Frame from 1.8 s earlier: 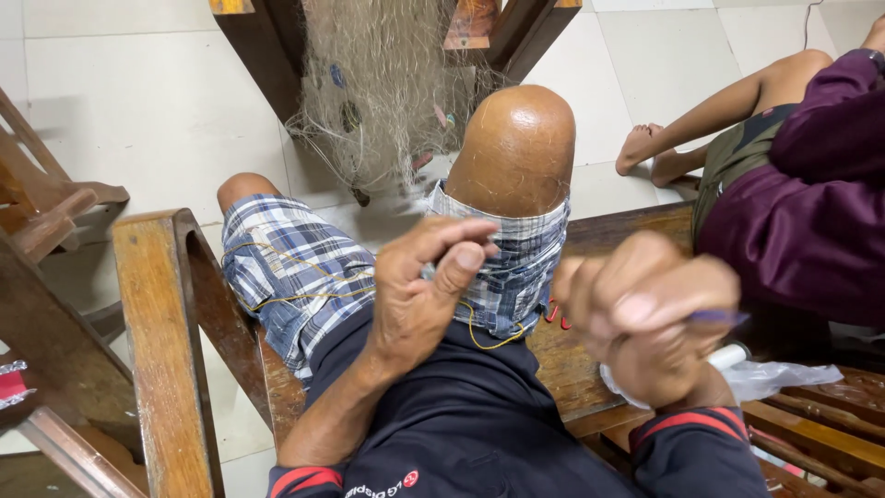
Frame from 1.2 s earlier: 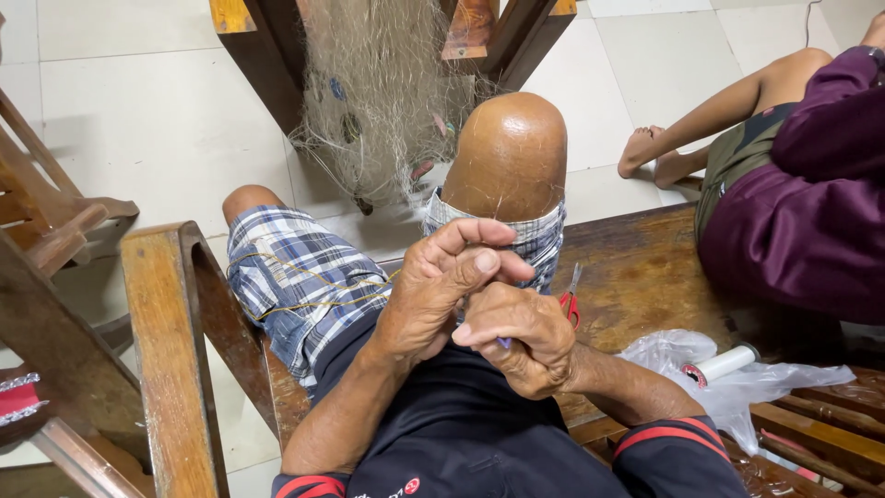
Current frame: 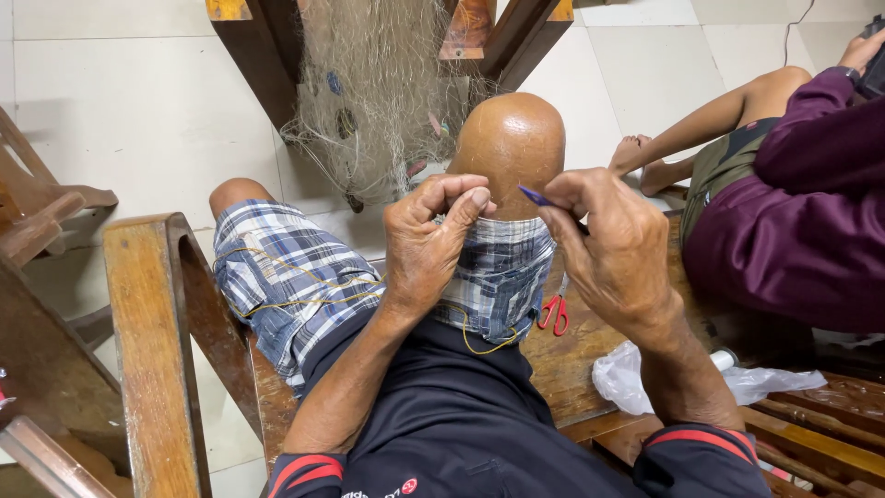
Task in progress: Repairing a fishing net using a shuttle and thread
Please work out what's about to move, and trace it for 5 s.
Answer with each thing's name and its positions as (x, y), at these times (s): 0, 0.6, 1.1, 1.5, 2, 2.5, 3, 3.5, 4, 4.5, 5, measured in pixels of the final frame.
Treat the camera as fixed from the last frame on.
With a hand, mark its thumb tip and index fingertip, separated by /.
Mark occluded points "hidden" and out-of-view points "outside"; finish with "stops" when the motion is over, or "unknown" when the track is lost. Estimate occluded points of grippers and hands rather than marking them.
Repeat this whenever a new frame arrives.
blue plastic netting shuttle: (556, 210) (537, 187) (514, 175) (492, 178) (494, 164) (532, 127) (607, 92) (608, 102) (562, 152) (561, 148) (558, 144)
left hand: (485, 191)/(484, 181) (487, 174)/(486, 166) (481, 169)/(484, 164) (488, 170)/(492, 161) (493, 171)/(494, 167) (488, 175)/(490, 173) (472, 175)/(492, 170) (495, 183)/(491, 188) (491, 180)/(485, 190) (481, 182)/(475, 187) (501, 179)/(481, 153)
right hand: (544, 203)/(552, 185) (542, 188)/(546, 184) (514, 176)/(520, 174) (482, 175)/(490, 161) (496, 164)/(494, 165) (544, 95)/(539, 95) (660, 32)/(650, 32) (586, 115)/(574, 96) (540, 185)/(548, 150) (537, 149)/(561, 148) (539, 152)/(556, 149)

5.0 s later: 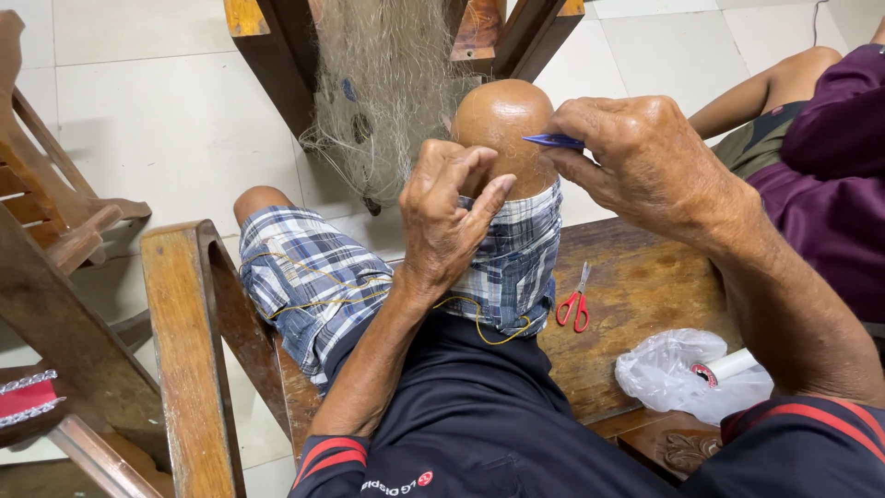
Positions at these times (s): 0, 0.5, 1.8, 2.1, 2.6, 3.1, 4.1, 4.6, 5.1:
blue plastic netting shuttle: (564, 141) (576, 138) (606, 145) (609, 143) (618, 143) (603, 147) (591, 133) (577, 129) (589, 174)
left hand: (509, 177)/(489, 153) (499, 169)/(492, 176) (488, 168)/(484, 181) (487, 171)/(484, 184) (439, 150)/(446, 129) (461, 135)/(450, 79) (495, 199)/(446, 101) (446, 181)/(431, 114) (461, 91)/(462, 97)
right hand: (546, 149)/(563, 145) (548, 149)/(564, 137) (579, 150)/(593, 147) (580, 146)/(601, 148) (584, 146)/(599, 139) (575, 148)/(586, 141) (555, 136)/(546, 127) (544, 130)/(529, 125) (564, 169)/(550, 157)

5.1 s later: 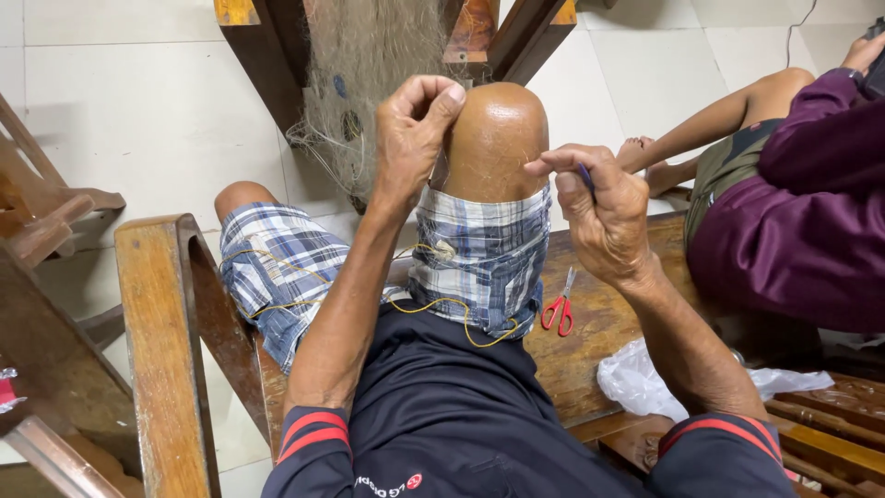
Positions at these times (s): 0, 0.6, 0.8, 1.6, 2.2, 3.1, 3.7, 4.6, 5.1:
blue plastic netting shuttle: (586, 177) (579, 173) (574, 173) (585, 164) (621, 170) (607, 241) (547, 237) (535, 233) (523, 196)
left hand: (460, 90)/(461, 96) (423, 72)/(428, 80) (417, 65)/(421, 78) (426, 67)/(424, 77) (433, 71)/(431, 82) (422, 118)/(416, 99) (450, 160)/(453, 153) (472, 191)/(460, 187) (473, 177)/(466, 167)
right hand: (562, 171)/(548, 159) (556, 168)/(544, 148) (553, 168)/(542, 147) (559, 156)/(547, 136) (607, 173)/(594, 150) (639, 230)/(623, 198) (563, 222)/(559, 210) (537, 217)/(538, 211) (518, 194)/(525, 189)

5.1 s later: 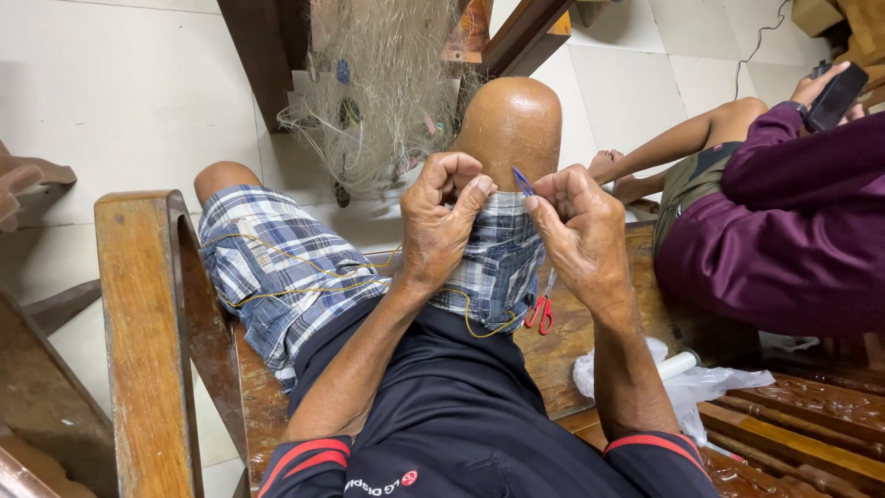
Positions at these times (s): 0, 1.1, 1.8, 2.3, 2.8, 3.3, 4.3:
blue plastic netting shuttle: (531, 198) (552, 180) (562, 169) (568, 174) (593, 155) (652, 126) (717, 152)
left hand: (486, 176)/(479, 166) (486, 169)/(474, 162) (503, 188)/(494, 175) (512, 189)/(505, 173) (515, 195)/(512, 172) (510, 209)/(495, 186) (503, 221)/(486, 185)
right hand: (527, 196)/(533, 191) (553, 181)/(565, 171) (565, 166)/(567, 136) (579, 158)/(568, 140) (630, 135)/(619, 126) (686, 113)/(675, 106) (753, 138)/(729, 133)

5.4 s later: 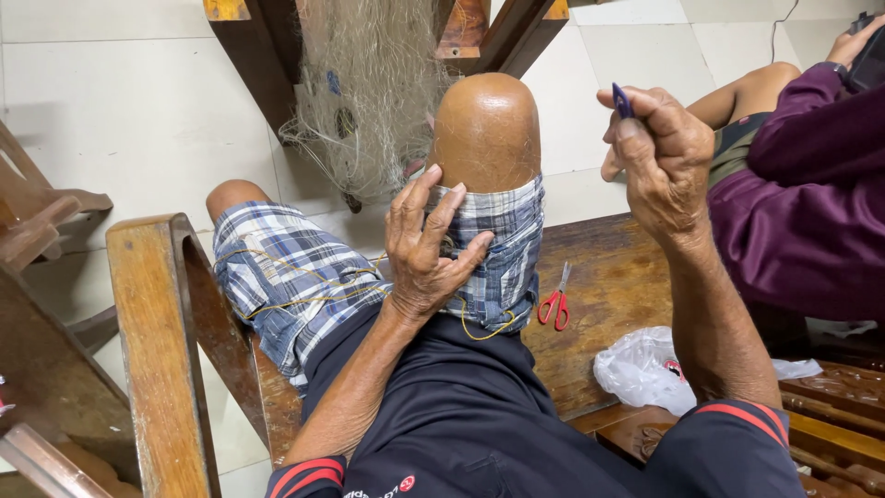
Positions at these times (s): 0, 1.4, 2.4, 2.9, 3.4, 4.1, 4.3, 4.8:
blue plastic netting shuttle: (625, 111) (516, 106) (506, 93) (475, 100) (479, 169) (480, 158) (469, 143) (462, 106)
left hand: (487, 228)/(459, 189) (495, 92)/(496, 87) (504, 105)/(522, 70) (477, 110)/(485, 83) (475, 170)/(486, 160) (474, 156)/(474, 153) (460, 146)/(462, 140) (460, 103)/(462, 100)
right hand: (623, 118)/(608, 93) (543, 150)/(546, 122) (558, 131)/(559, 134) (561, 131)/(560, 137) (565, 126)/(567, 134) (567, 124)/(569, 135) (570, 122)/(574, 128) (553, 128)/(558, 138)

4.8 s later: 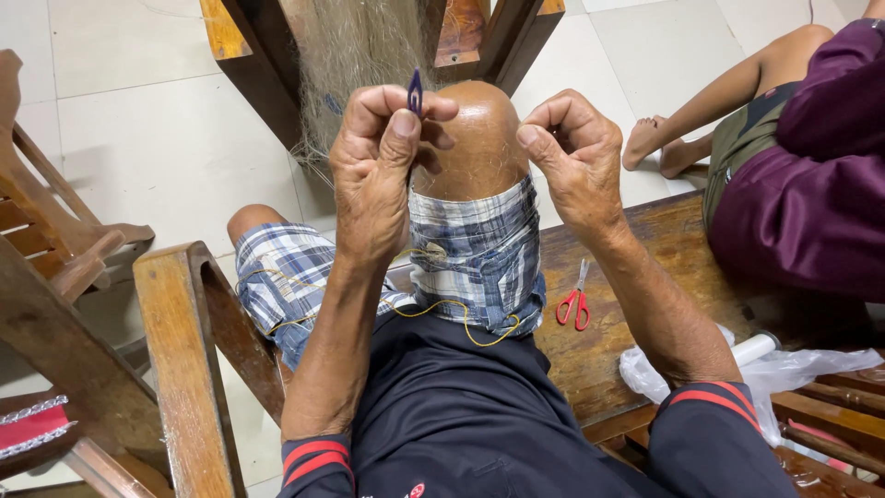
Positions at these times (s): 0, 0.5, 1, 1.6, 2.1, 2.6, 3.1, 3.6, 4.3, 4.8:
blue plastic netting shuttle: (413, 118) (479, 199) (469, 159) (461, 153) (475, 151) (478, 148) (497, 142) (550, 129) (547, 205) (554, 262)
left hand: (409, 115)/(414, 111) (490, 201)/(506, 203) (454, 151)/(447, 158) (466, 152)/(438, 153) (463, 148)/(463, 142) (464, 148)/(475, 140) (480, 151)/(471, 145) (492, 160)/(483, 120) (481, 181)/(471, 140) (509, 196)/(479, 143)
right hand: (523, 127)/(530, 136) (513, 126)/(524, 137) (507, 135)/(515, 146) (506, 138)/(511, 147) (511, 135)/(516, 140) (509, 128)/(508, 128) (511, 140)/(512, 98) (608, 125)/(590, 107) (577, 173)/(556, 175) (583, 233)/(558, 237)

